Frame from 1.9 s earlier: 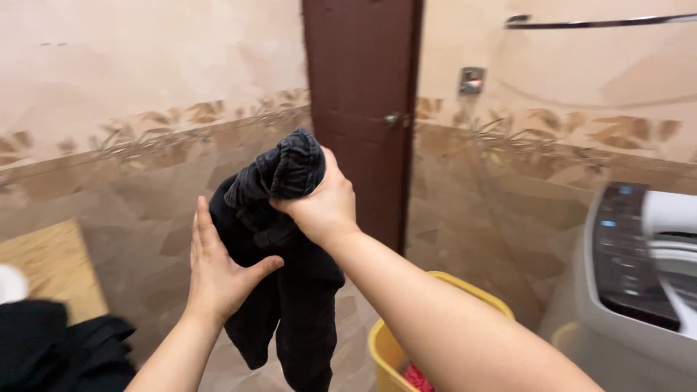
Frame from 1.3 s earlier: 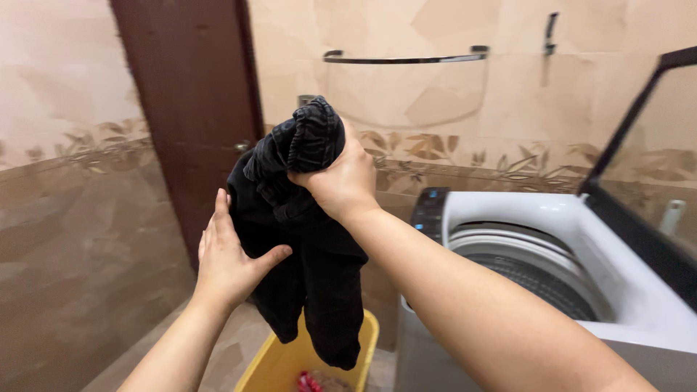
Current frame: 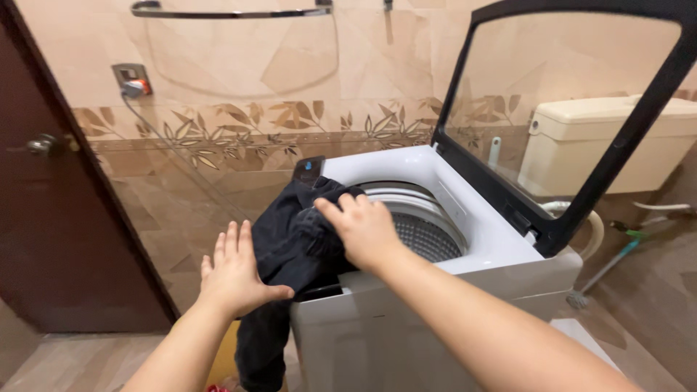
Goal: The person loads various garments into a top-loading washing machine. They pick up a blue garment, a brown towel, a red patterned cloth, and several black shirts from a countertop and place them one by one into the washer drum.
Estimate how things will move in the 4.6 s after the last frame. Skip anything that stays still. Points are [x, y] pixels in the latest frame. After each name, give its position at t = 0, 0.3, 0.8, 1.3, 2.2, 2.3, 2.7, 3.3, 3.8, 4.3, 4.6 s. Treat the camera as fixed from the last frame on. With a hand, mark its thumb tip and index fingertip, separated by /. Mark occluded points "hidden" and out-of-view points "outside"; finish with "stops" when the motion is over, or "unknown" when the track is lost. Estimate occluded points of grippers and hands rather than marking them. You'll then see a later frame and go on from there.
black trousers: [292, 248] [298, 243] [302, 231] [344, 210] [431, 224] [427, 224] [407, 247] [407, 247] hidden hidden hidden
left hand: [290, 296]/[243, 218] [299, 291]/[260, 233] [289, 260]/[275, 247] [331, 204]/[325, 205] [421, 225]/[404, 189] [413, 230]/[397, 195] [398, 234]/[381, 203] [361, 254]/[342, 220] [259, 292]/[235, 254] outside/[35, 374] outside
right hand: [349, 236]/[320, 203] [344, 231]/[327, 204] [359, 264]/[348, 204] [345, 267]/[378, 180] [459, 209]/[463, 202] [457, 210]/[468, 206] [421, 217]/[426, 205] [395, 253]/[393, 229] [338, 274]/[339, 240] [228, 359]/[230, 305] outside

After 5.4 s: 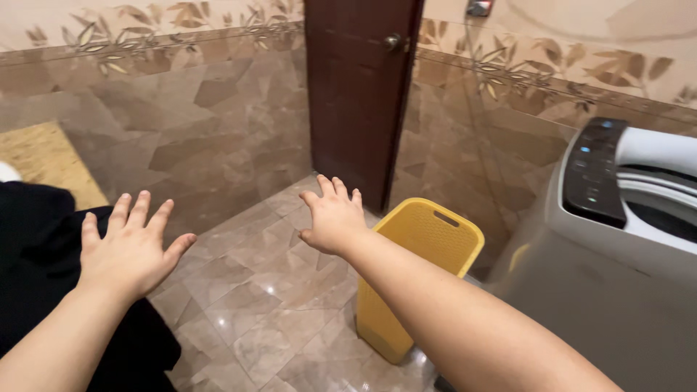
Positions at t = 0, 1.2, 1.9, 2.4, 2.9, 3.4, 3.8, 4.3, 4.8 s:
small black garment: hidden [25, 244] [25, 244] [21, 204] [98, 173] [115, 199] [158, 169] [223, 181] [256, 188]
left hand: [192, 239]/[166, 199] outside outside outside [58, 223]/[55, 216] [50, 161]/[55, 146] [134, 143]/[78, 107] [202, 216]/[198, 218] [226, 172]/[234, 162]
right hand: [304, 235]/[305, 194] [94, 269]/[79, 223] [13, 272]/[6, 227] outside [15, 111]/[22, 100] [83, 205]/[81, 164] [124, 141]/[123, 133] [194, 116]/[215, 85] [255, 182]/[277, 136]

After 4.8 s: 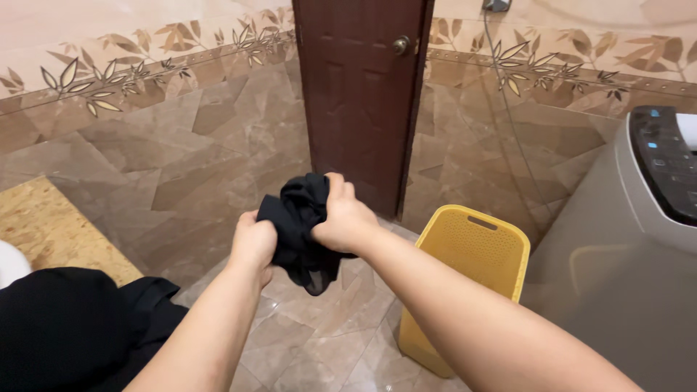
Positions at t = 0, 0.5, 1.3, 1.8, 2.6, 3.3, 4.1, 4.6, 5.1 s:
small black garment: [300, 231] [424, 226] [603, 178] outside outside outside hidden hidden hidden
left hand: [277, 223]/[281, 209] [446, 206]/[436, 196] [565, 158]/[556, 120] [653, 137]/[648, 102] outside outside outside [646, 159]/[616, 135] [561, 165]/[533, 135]
right hand: [317, 233]/[332, 176] [429, 213]/[438, 168] [633, 175]/[647, 135] outside outside outside outside outside [665, 183]/[673, 157]

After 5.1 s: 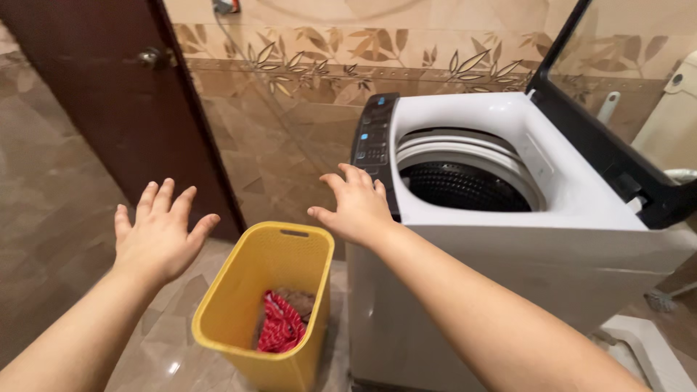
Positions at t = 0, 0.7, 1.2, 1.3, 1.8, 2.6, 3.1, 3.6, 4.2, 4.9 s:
left hand: [214, 221]/[188, 188] [2, 386]/outside outside outside unknown
right hand: [312, 215]/[325, 179] [205, 337]/[215, 280] outside/[43, 360] outside outside outside outside outside outside outside

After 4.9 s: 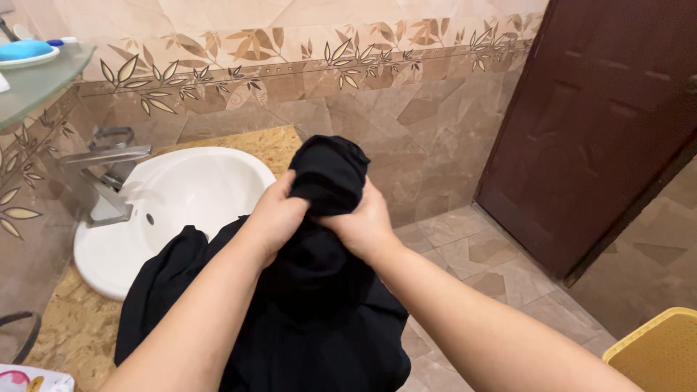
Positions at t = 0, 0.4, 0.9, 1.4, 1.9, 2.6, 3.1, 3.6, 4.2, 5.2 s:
black shirt: [321, 223] [335, 191] [374, 212] [349, 230] [365, 207] [400, 227] [376, 271] [411, 264] [529, 290] outside
left hand: [310, 199]/[318, 176] [334, 281]/[295, 201] [269, 228]/[269, 214] [327, 202]/[340, 184] [372, 255]/[323, 183] [321, 239]/[319, 223] [376, 204]/[364, 190] [416, 226]/[403, 201] [513, 250]/[507, 193] outside
right hand: [312, 213]/[330, 167] [344, 171]/[351, 147] [414, 183]/[430, 150] [336, 249]/[397, 187] [389, 187]/[392, 165] [454, 190]/[469, 174] [374, 272]/[412, 203] [446, 252]/[456, 212] [596, 273]/[598, 222] outside

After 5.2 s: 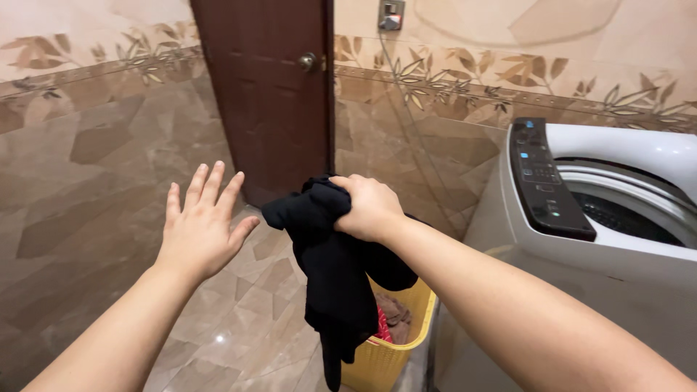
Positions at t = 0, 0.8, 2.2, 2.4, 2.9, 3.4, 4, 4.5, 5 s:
black shirt: [335, 261] [416, 193] [610, 177] [620, 183] [661, 186] [671, 206] outside [688, 212] [688, 212]
left hand: [256, 220]/[238, 174] [356, 159]/[353, 120] [580, 214]/[570, 158] [565, 203]/[569, 159] [575, 158]/[569, 156] [642, 190]/[657, 184] outside [644, 194]/[649, 172] [614, 188]/[605, 163]
right hand: [339, 226]/[329, 183] [428, 173]/[427, 137] [621, 195]/[631, 166] [634, 197]/[644, 170] [674, 208]/[693, 184] [682, 223]/[693, 198] outside [687, 213]/outside [660, 207]/[670, 190]

